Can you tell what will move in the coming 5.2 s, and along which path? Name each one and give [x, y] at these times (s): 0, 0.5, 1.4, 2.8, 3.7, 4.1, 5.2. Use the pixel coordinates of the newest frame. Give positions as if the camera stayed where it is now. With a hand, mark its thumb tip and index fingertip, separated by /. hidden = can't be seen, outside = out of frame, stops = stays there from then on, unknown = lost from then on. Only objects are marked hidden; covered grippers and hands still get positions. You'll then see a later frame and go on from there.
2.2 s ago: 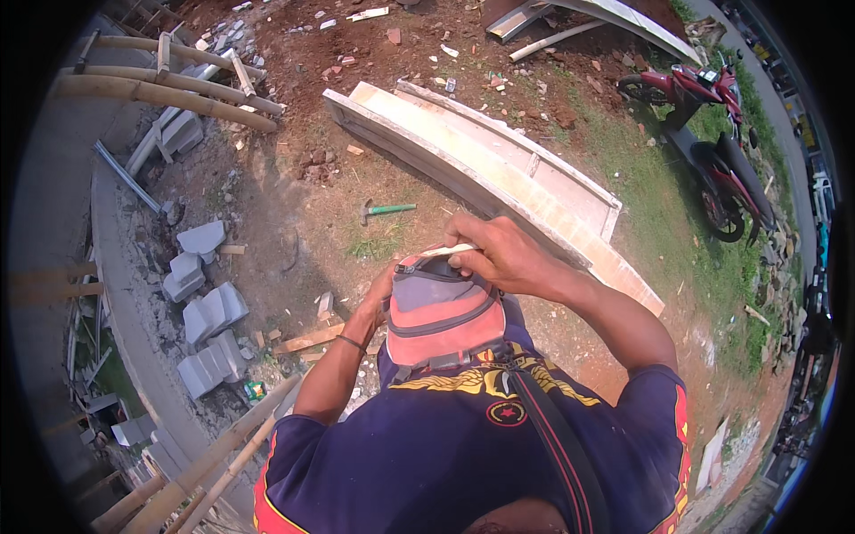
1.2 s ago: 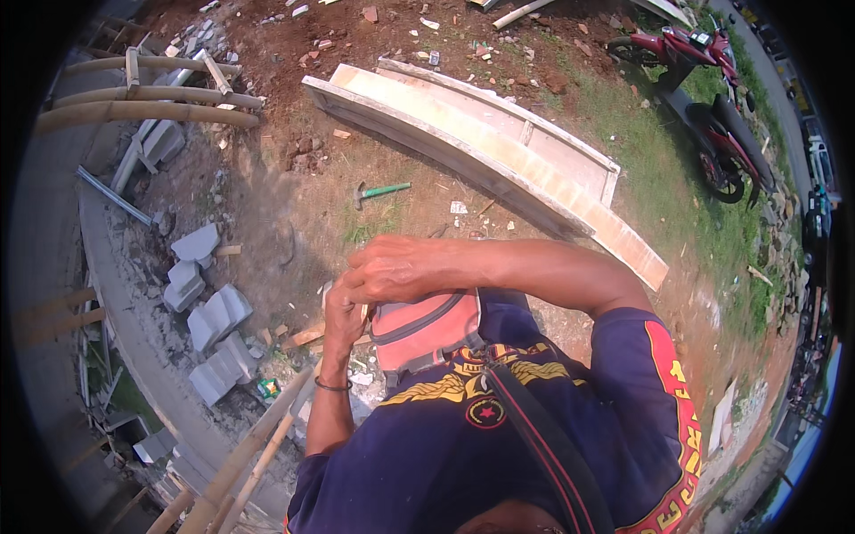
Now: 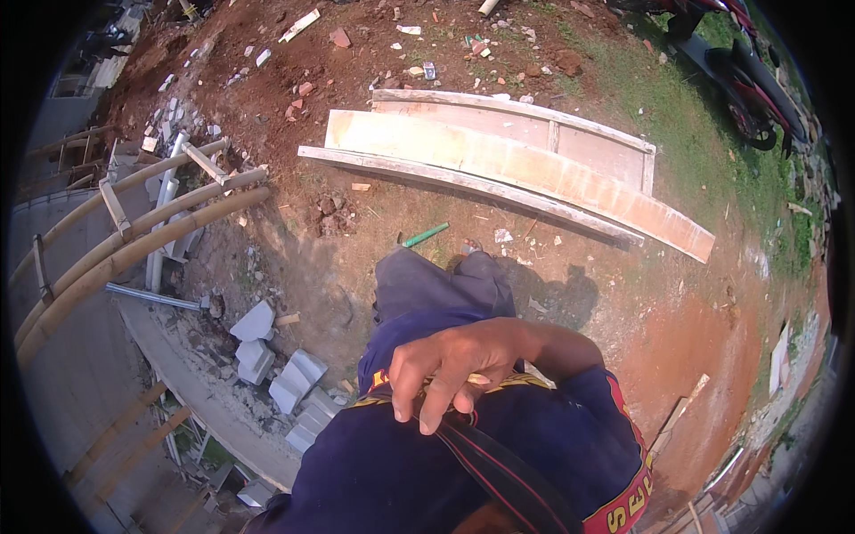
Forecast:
long plywood board: [521, 163] [521, 163] [521, 163] [489, 154] [507, 164] [498, 86] [406, 150]
wood-framed formwork panel: [474, 187] [474, 187] [474, 187] [474, 187] [473, 199] [470, 173] [488, 135]
pink and teal tape measure: hidden hidden hidden [358, 216] [418, 190] [427, 169] [372, 203]
pale wooden pencil: [470, 379] [366, 263] [401, 228] hidden hidden [541, 85] hidden
left hand: [375, 385]/[373, 388] [304, 313]/[305, 314] [317, 289]/[318, 294] [354, 195]/[356, 203] [408, 172]/[413, 184] [419, 146]/[426, 159] [369, 204]/[369, 209]
right hand: [467, 392]/[428, 406] [360, 263]/[370, 259] [398, 232]/[401, 233] [501, 154]/[504, 150] [492, 146]/[498, 146] [534, 83]/[547, 88] [456, 133]/[465, 135]

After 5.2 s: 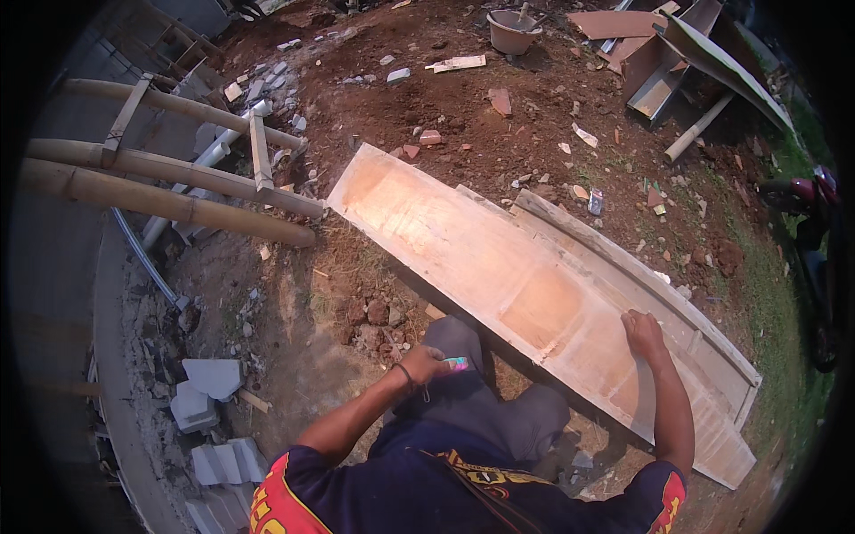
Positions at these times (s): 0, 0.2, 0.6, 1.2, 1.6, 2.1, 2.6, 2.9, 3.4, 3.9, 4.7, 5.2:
long plywood board: [554, 310] [551, 310] [533, 312] [533, 312] [610, 355] [613, 360] [623, 381] [582, 354] [572, 345] [572, 345] [533, 311] [528, 321]
pink and teal tape measure: [456, 363] [441, 364] [461, 348] [419, 367] [403, 285] [404, 275] [429, 288] [453, 340] [463, 370] [429, 363] [412, 280] [409, 281]
left hand: [452, 364]/[445, 366] [442, 373]/[430, 363] [447, 360]/[445, 370] [420, 338]/[437, 352] [410, 264]/[414, 279] [415, 258]/[413, 270] [443, 268]/[442, 280] [466, 317]/[468, 328] [465, 337]/[461, 343] [448, 342]/[436, 355] [418, 253]/[416, 263] [416, 255]/[414, 265]
right hand: [626, 316]/[631, 322] [611, 314]/[616, 311] [496, 346]/[480, 350] [436, 349]/[440, 350] [593, 310]/[598, 311] [612, 318]/[613, 331] [645, 355]/[645, 367] [610, 356]/[614, 350] [460, 357]/[468, 344] [452, 330]/[455, 339] [523, 249]/[529, 240] [518, 262]/[524, 254]

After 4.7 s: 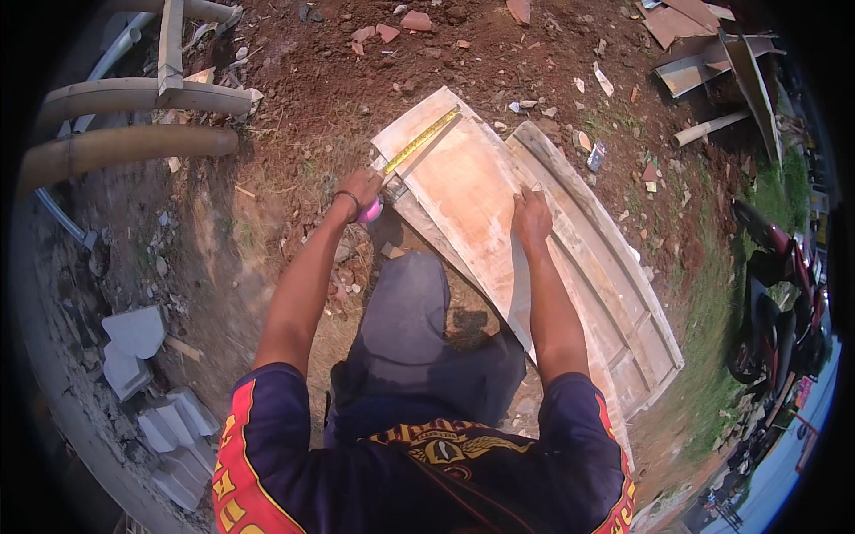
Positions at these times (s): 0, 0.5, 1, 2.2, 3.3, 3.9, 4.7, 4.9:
long plywood board: [505, 260] [494, 266] [503, 273] [489, 253] [494, 260] [515, 304] stops
pink and teal tape measure: [369, 210] [362, 209] [356, 212] [373, 207] [380, 225] [402, 256] [395, 256] [388, 252]
left hand: [381, 177]/[374, 185] [376, 176]/[369, 185] [370, 178]/[362, 191] [376, 169]/[365, 184] [383, 187]/[373, 199] [406, 220]/[397, 233] stops
right hand: [517, 197]/[525, 187] [503, 207]/[511, 197] [505, 209]/[513, 199] [449, 114]/[453, 114] [453, 126]/[456, 130] [474, 157]/[475, 160] [449, 150]/[449, 160] [446, 157]/[446, 158]

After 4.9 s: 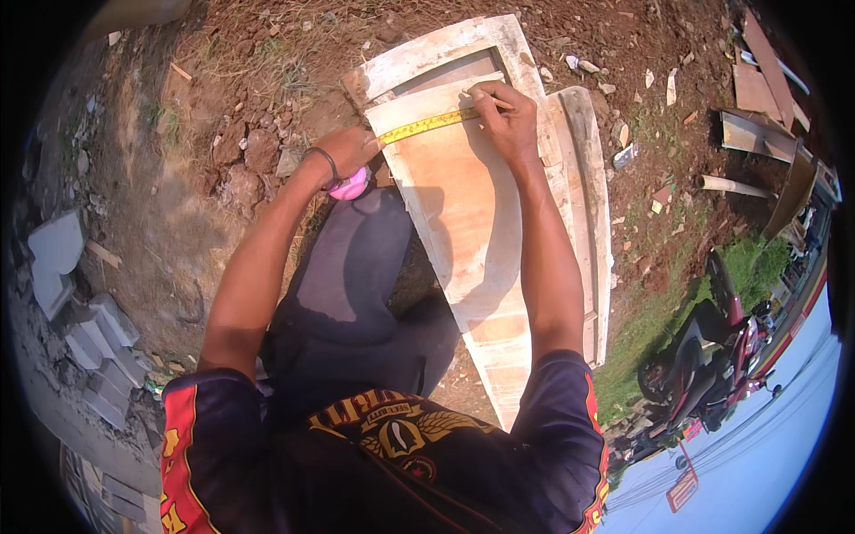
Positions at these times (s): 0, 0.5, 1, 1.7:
pale wooden pencil: [489, 99] [485, 93] [454, 118] [440, 119]
right hand: [475, 92]/[471, 92] [469, 92]/[465, 92] [440, 106]/[443, 94] [425, 119]/[426, 119]

